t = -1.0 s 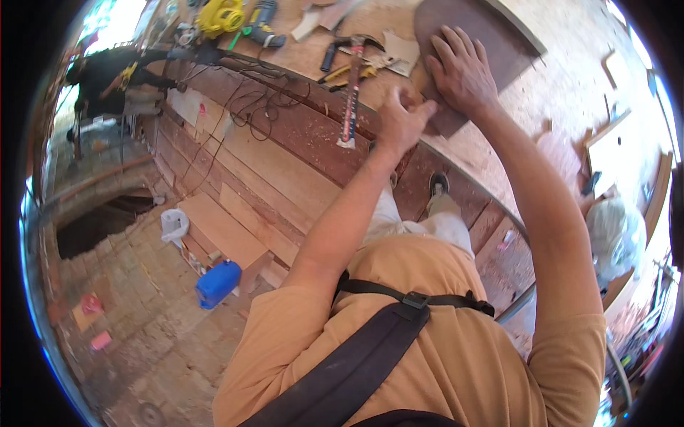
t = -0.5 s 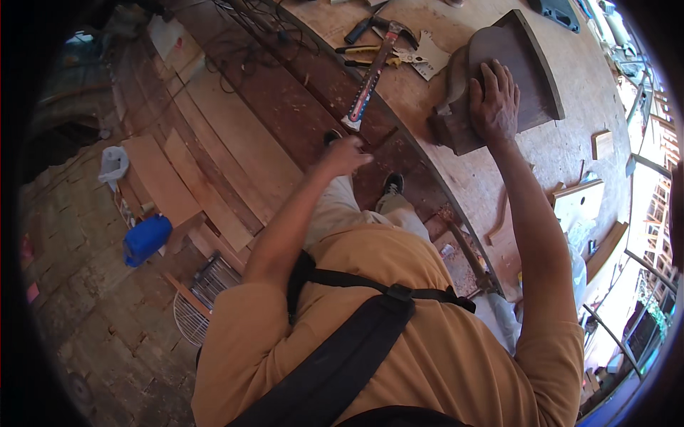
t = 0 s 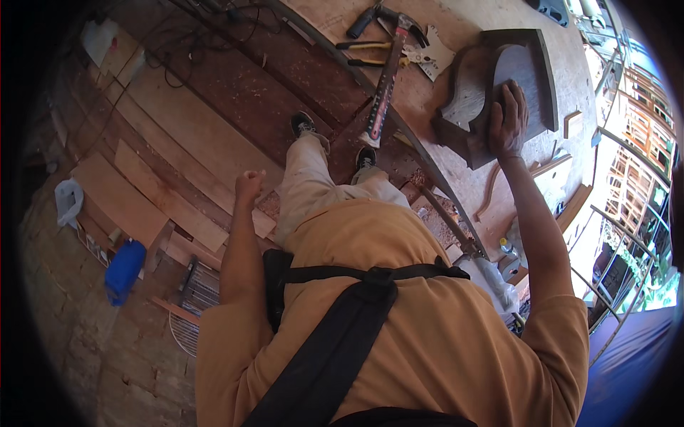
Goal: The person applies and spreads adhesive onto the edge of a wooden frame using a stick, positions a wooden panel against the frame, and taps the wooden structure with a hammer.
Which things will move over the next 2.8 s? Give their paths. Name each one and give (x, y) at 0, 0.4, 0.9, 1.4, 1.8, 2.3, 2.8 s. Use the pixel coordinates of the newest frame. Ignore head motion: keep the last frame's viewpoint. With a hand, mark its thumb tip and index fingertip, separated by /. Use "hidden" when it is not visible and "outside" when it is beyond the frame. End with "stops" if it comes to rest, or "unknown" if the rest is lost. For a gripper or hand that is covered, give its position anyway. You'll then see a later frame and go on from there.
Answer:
left hand: (263, 171)/(259, 177) (225, 155)/(222, 158) (214, 189)/(219, 200) (115, 174)/(118, 176) unknown
right hand: (496, 103)/(504, 86) (502, 110)/(508, 92) (500, 105)/(506, 88) outside unknown

